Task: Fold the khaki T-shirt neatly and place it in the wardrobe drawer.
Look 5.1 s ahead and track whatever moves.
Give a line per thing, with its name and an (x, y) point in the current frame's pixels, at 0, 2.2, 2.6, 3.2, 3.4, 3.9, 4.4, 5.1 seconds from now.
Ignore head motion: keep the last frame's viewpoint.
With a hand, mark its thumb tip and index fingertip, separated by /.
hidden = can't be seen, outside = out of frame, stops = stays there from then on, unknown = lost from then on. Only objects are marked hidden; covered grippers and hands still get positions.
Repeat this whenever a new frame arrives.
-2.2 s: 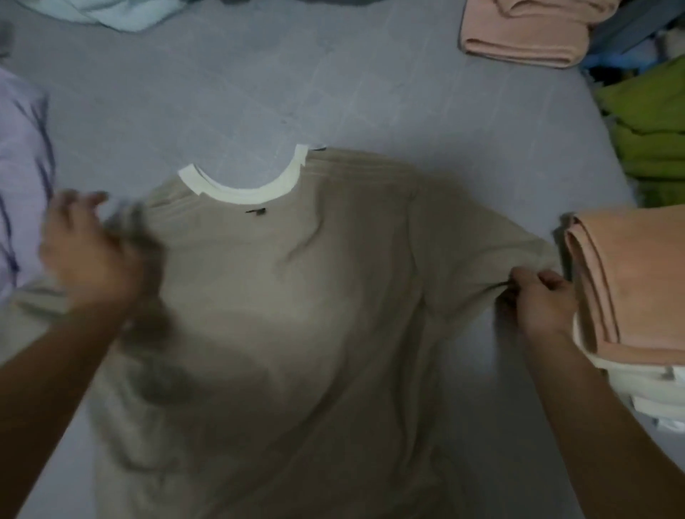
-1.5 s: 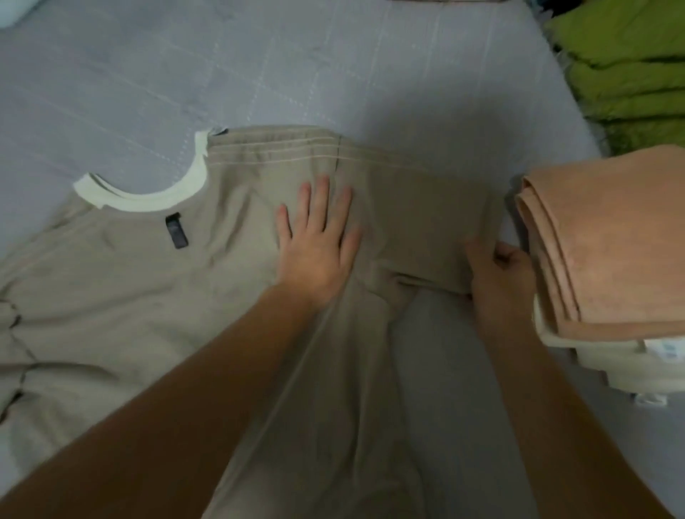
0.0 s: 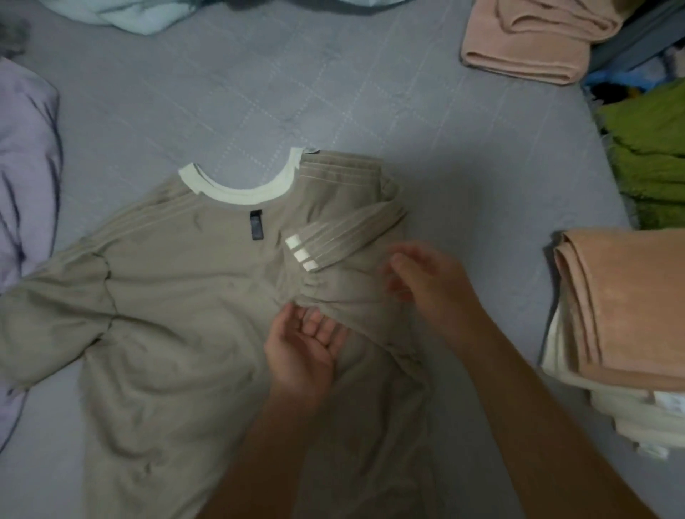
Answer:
khaki T-shirt with white collar: (257, 369) (242, 423) (243, 415) (250, 409) (249, 416) (246, 421) (252, 400) (262, 383)
left hand: (307, 301)/(314, 309) outside outside outside outside outside (331, 375)/(325, 333) (445, 394)/(437, 352)
right hand: (388, 258)/(384, 256) outside outside outside outside (395, 494)/(417, 448) (319, 307)/(330, 268) (382, 302)/(392, 256)

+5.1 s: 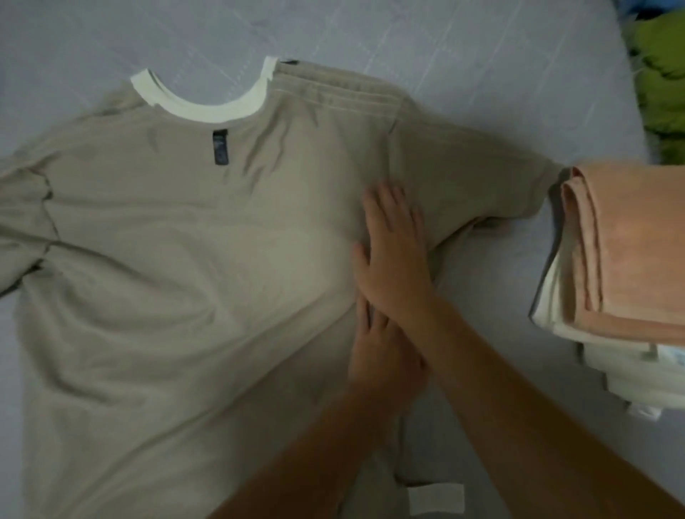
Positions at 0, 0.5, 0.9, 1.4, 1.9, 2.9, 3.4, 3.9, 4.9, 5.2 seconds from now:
khaki T-shirt with white collar: (219, 321) (219, 321) (220, 332) (227, 353) (215, 373) (217, 346) (216, 320) (231, 322) (224, 340) (239, 328)
left hand: (424, 343)/(419, 300) (395, 496)/(380, 443) outside/(450, 506) outside outside (16, 195)/outside (8, 104)/(22, 83) (75, 184)/(48, 147) (178, 333)/(159, 279) outside/(273, 489)
right hand: (359, 239)/(373, 187) (418, 254)/(441, 213) outside outside outside/(409, 473) (188, 298)/(224, 249) (191, 297)/(230, 247) (191, 297)/(228, 246) (362, 359)/(407, 316) (276, 432)/(281, 376)

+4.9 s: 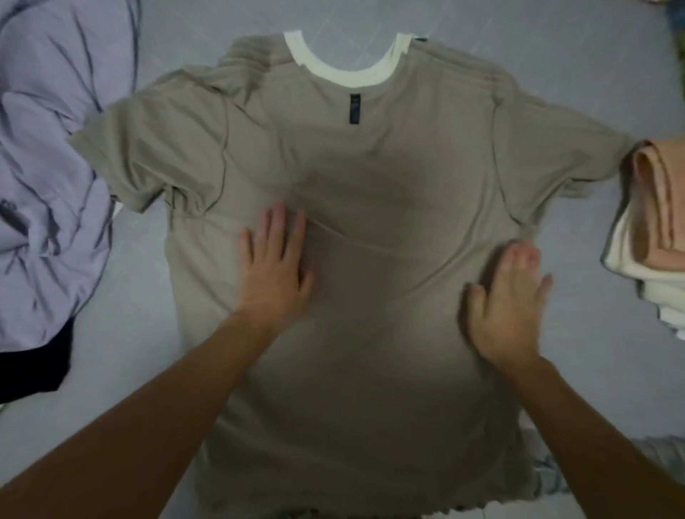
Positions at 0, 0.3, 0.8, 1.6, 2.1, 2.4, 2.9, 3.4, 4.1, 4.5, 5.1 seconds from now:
khaki T-shirt with white collar: (353, 273) (355, 268) (364, 293) (363, 301) (362, 300) (361, 286) (366, 293) (371, 285) (378, 278) (380, 288) (386, 303)
left hand: (312, 265)/(298, 217) (379, 447)/(384, 406) (312, 398)/(306, 361) (337, 488)/(346, 446) (372, 374)/(368, 334) (356, 307)/(333, 267) (402, 173)/(368, 135) (401, 171)/(368, 130) (283, 299)/(256, 266) (330, 411)/(315, 368) (237, 427)/(219, 427)
right hand: (476, 287)/(513, 253) (387, 358)/(390, 310) (383, 406)/(397, 355) (429, 411)/(460, 373) (374, 344)/(384, 297) (502, 212)/(529, 183) (554, 145)/(596, 119) (542, 153)/(572, 120) (528, 268)/(556, 237) (428, 393)/(442, 348) (361, 438)/(381, 391)

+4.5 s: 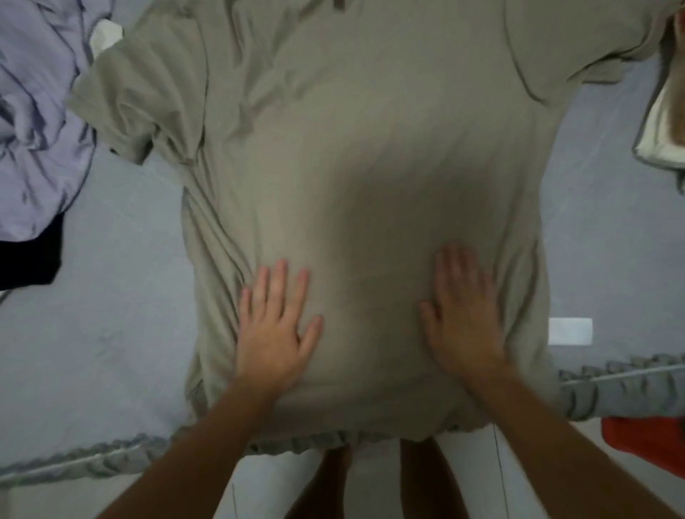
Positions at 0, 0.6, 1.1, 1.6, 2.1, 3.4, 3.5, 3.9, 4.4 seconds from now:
khaki T-shirt with white collar: (369, 187) (371, 189) (351, 205) (337, 191) (335, 113) (385, 155) (379, 154) (386, 170) (382, 193)
left hand: (316, 317)/(301, 274) (217, 322)/(201, 324) (184, 378)/(199, 413) (145, 210)/(147, 213) (219, 30)/outside (251, 389)/(236, 354) (258, 394)/(234, 355) (251, 373)/(223, 367) (241, 435)/(222, 418)
right hand: (424, 303)/(440, 256) (348, 343)/(370, 294) (250, 336)/(263, 285) (210, 207)/(220, 155) outside (351, 51)/(374, 71) (340, 52)/(353, 61) (363, 146)/(365, 148) (236, 382)/(240, 381)

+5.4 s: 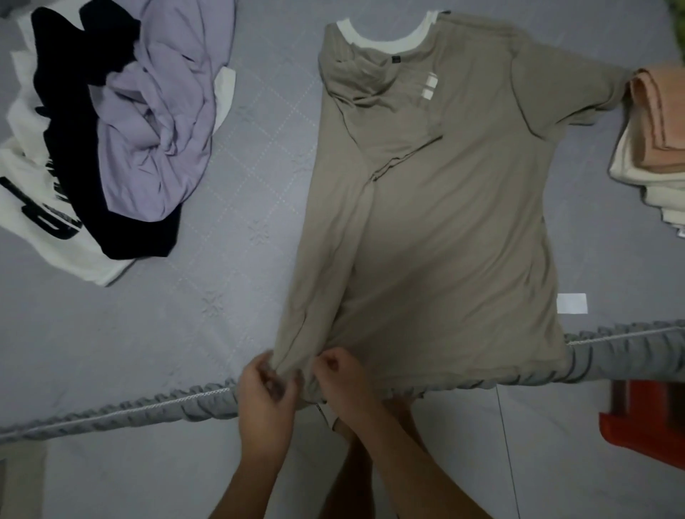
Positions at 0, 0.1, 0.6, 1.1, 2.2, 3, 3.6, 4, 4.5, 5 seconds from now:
khaki T-shirt with white collar: (428, 198) (426, 199) (427, 201) (438, 197) (438, 196) (439, 198) (447, 193) (450, 184) (433, 177) (427, 183)
left hand: (295, 376)/(278, 356) (294, 365)/(276, 351) (302, 383)/(296, 391) (350, 347)/(353, 346) (333, 363)/(337, 361) (380, 327)/(372, 288) (493, 264)/(479, 250) (559, 227)/(523, 222) (494, 237)/(501, 241) (510, 274)/(501, 262)
right hand: (313, 360)/(314, 360) (316, 355)/(319, 344) (318, 348)/(313, 352) (370, 356)/(376, 370) (386, 363)/(378, 358) (411, 371)/(408, 376) (575, 204)/(563, 211) (596, 77)/(586, 90) (478, 116)/(469, 109) (520, 234)/(518, 232)

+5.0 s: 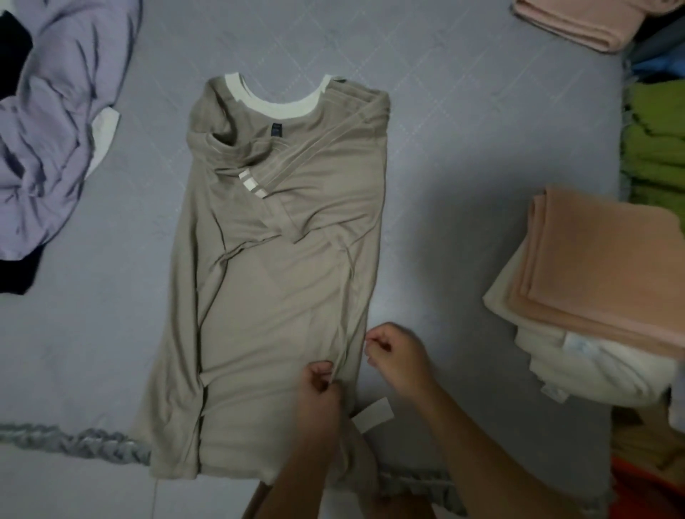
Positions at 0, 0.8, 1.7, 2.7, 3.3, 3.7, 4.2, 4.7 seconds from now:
khaki T-shirt with white collar: (276, 273) (271, 277) (262, 289) (266, 293) (263, 324) (261, 284) (269, 257) (273, 253)
left hand: (338, 390)/(334, 374) (291, 432)/(297, 431) (240, 438)/(248, 430) (161, 448)/(153, 443) (159, 493)/(163, 485) (142, 316)/(145, 339) (191, 333)/(174, 323) (208, 354)/(211, 327)
right hand: (366, 347)/(363, 345) (317, 446)/(332, 445) (314, 444)/(327, 450) (331, 477)/(333, 493) (346, 507)/(337, 502) (393, 343)/(373, 361) (344, 336)/(355, 344) (337, 340)/(344, 318)

